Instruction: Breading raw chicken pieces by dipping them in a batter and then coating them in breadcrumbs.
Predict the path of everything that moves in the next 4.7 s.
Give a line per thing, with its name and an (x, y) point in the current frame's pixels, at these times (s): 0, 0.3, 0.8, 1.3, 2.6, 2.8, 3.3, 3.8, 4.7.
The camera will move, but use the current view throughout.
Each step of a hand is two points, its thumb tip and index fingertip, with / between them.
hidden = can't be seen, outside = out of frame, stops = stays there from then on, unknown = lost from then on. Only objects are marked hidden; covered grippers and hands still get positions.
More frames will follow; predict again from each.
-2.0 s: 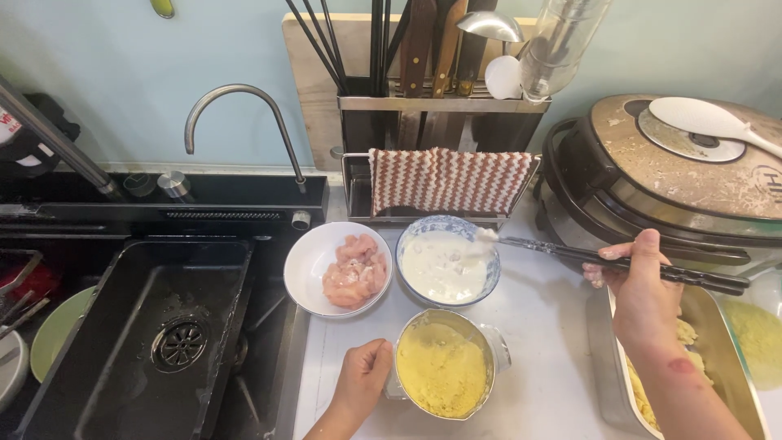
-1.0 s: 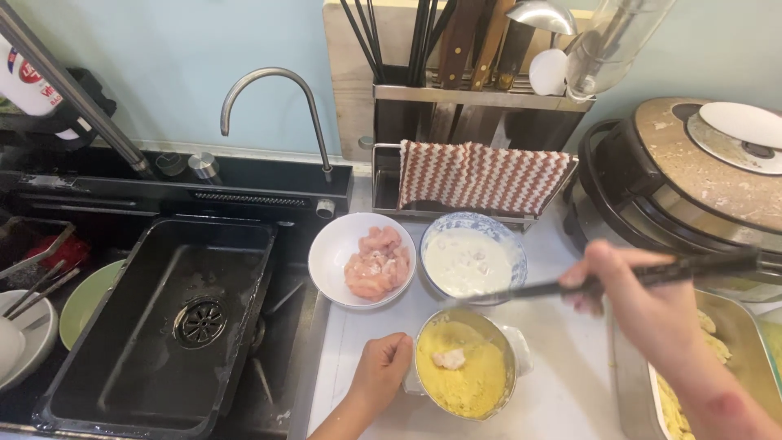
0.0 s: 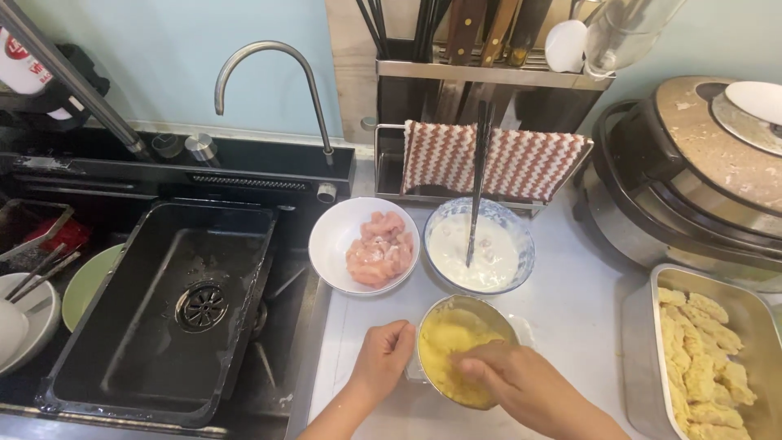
battered chicken piece: hidden hidden hidden hidden hidden (444, 357) (445, 351) (446, 345) (692, 319)
left hand: (413, 329)/(402, 352) (413, 329)/(405, 352) (413, 329)/(404, 352) (413, 329)/(402, 352) (413, 329)/(403, 352) (414, 329)/(404, 352) (414, 329)/(405, 352) (414, 328)/(404, 352) (397, 329)/(404, 342)
right hand: (463, 370)/(457, 370) (462, 357)/(456, 336) (447, 366)/(444, 318) (447, 373)/(439, 343) (449, 365)/(442, 327) (447, 369)/(438, 339) (450, 358)/(446, 325) (452, 358)/(443, 335) (679, 325)/(669, 305)

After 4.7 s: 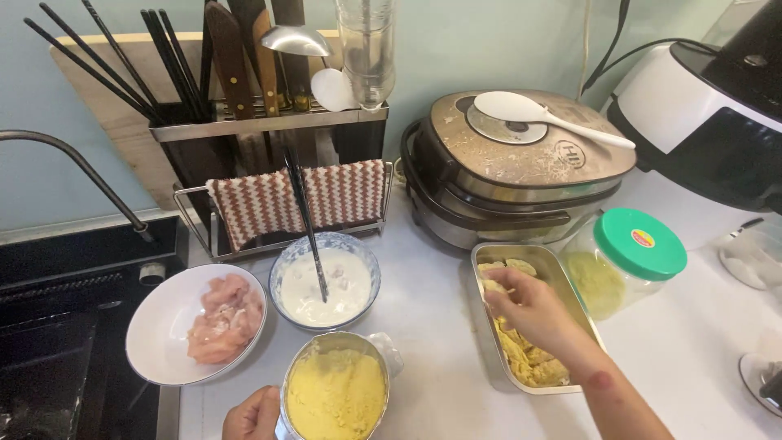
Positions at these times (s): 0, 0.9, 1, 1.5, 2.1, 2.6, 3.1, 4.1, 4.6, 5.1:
pair of black chopsticks: (308, 227) (308, 227) (308, 227) (308, 227) (308, 227) (308, 227) (372, 231) (374, 265) (404, 246) (389, 260)
left hand: (273, 394)/(285, 405) (276, 392)/(274, 422) stops
right hand: (483, 299)/(477, 283) (334, 419)/(296, 402) (333, 409)/(303, 397) (340, 409)/(315, 386) (327, 388)/(330, 377) (303, 254)/(324, 258) (332, 225)/(346, 252) (334, 273)/(331, 269) (396, 223)/(383, 247) (366, 247)/(358, 261)

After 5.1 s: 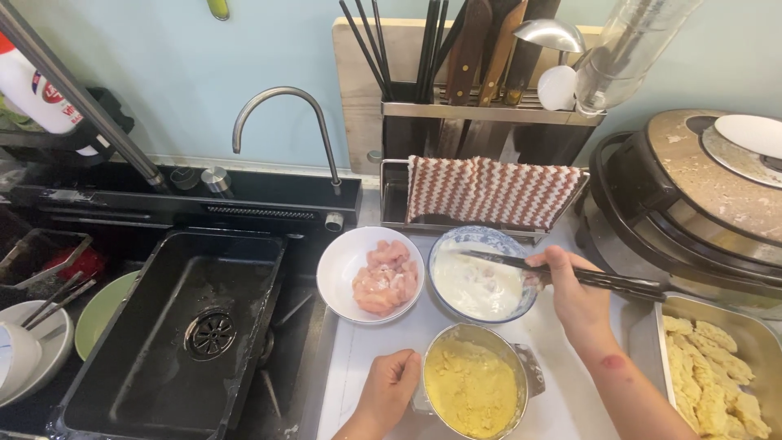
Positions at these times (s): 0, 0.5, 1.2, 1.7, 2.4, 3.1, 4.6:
pair of black chopsticks: (562, 273) (548, 272) (670, 281) (682, 287) (686, 296) (631, 299) (479, 213)
battered chicken piece: hidden (457, 259) (520, 248) (521, 257) (527, 262) (467, 376) hidden
right hand: (548, 251)/(531, 263) (544, 250)/(528, 261) (692, 250)/(650, 272) (693, 251)/(657, 273) (710, 261)/(666, 288) (605, 266)/(578, 298) (463, 378)/(467, 336)

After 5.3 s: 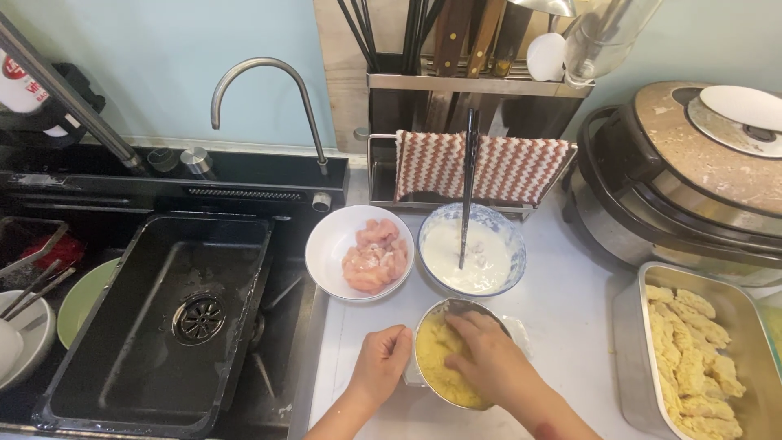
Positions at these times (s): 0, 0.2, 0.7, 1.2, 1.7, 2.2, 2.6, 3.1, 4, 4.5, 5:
pair of black chopsticks: (467, 188) (467, 188) (467, 188) (467, 188) (467, 188) (467, 188) (467, 188) (467, 188) (467, 188) (467, 188) (481, 194)
battered chicken piece: hidden hidden hidden hidden hidden (446, 348) (447, 349) (449, 348) (695, 313) hidden hidden
left hand: (409, 333)/(399, 357) (409, 333)/(402, 357) (409, 333)/(400, 356) (409, 333)/(401, 358) (410, 333)/(401, 357) (411, 333)/(401, 357) (410, 333)/(402, 357) (411, 334)/(404, 356) (390, 333)/(401, 337) (399, 336)/(403, 350) (410, 335)/(406, 356)
right hand: (449, 362)/(444, 318) (447, 363)/(437, 335) (446, 367)/(438, 330) (447, 366)/(438, 339) (447, 366)/(441, 329) (447, 365)/(440, 337) (449, 363)/(437, 334) (450, 358)/(441, 328) (691, 331)/(675, 322) (682, 284)/(661, 282) (468, 186)/(474, 200)

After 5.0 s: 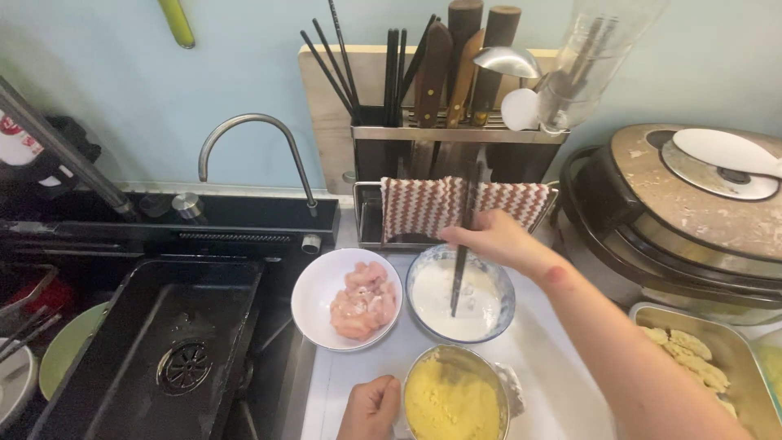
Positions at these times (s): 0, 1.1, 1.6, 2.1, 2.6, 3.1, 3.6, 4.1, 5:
pair of black chopsticks: (464, 238) (537, 302) (569, 283) (581, 295) (588, 298) (601, 298) (590, 301) (539, 352) (641, 291)
battered chicken piece: hidden (446, 292) (449, 286) (455, 295) (450, 300) (457, 299) (459, 307) (459, 307) (498, 270)
right hand: (448, 233)/(456, 245) (501, 311)/(501, 300) (597, 254)/(565, 277) (611, 267)/(576, 293) (617, 269)/(585, 295) (638, 267)/(603, 295) (567, 294)/(561, 291) (511, 377)/(498, 350) (689, 263)/(636, 284)

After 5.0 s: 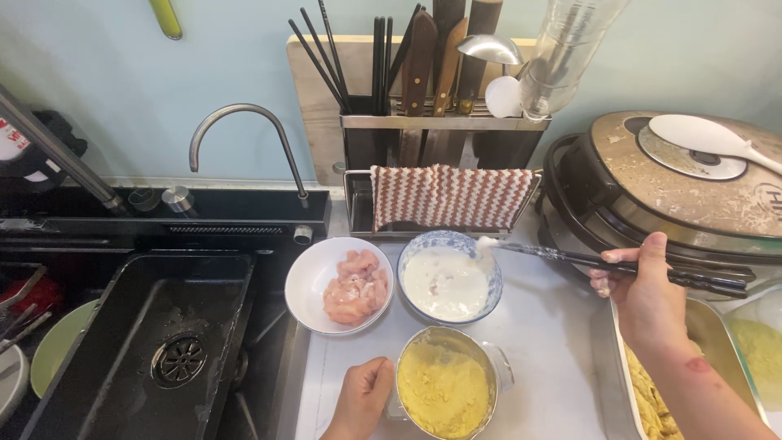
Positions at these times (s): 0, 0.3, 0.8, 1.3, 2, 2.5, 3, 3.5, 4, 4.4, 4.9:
pair of black chopsticks: (618, 266) (624, 274) (629, 276) (634, 277) (634, 289) (534, 330) (463, 228) (439, 219) stops
battered chicken piece: (485, 252) (489, 259) (492, 261) (491, 260) (475, 283) (434, 372) (429, 366) (429, 366) hidden hidden hidden
right hand: (661, 237)/(614, 259) (660, 241)/(615, 266) (668, 246)/(622, 270) (671, 244)/(625, 268) (687, 256)/(644, 294) (500, 312)/(503, 336) (442, 196)/(456, 235) (430, 382)/(426, 399) (427, 381)/(428, 346) (430, 392)/(424, 347) (427, 391)/(421, 357)

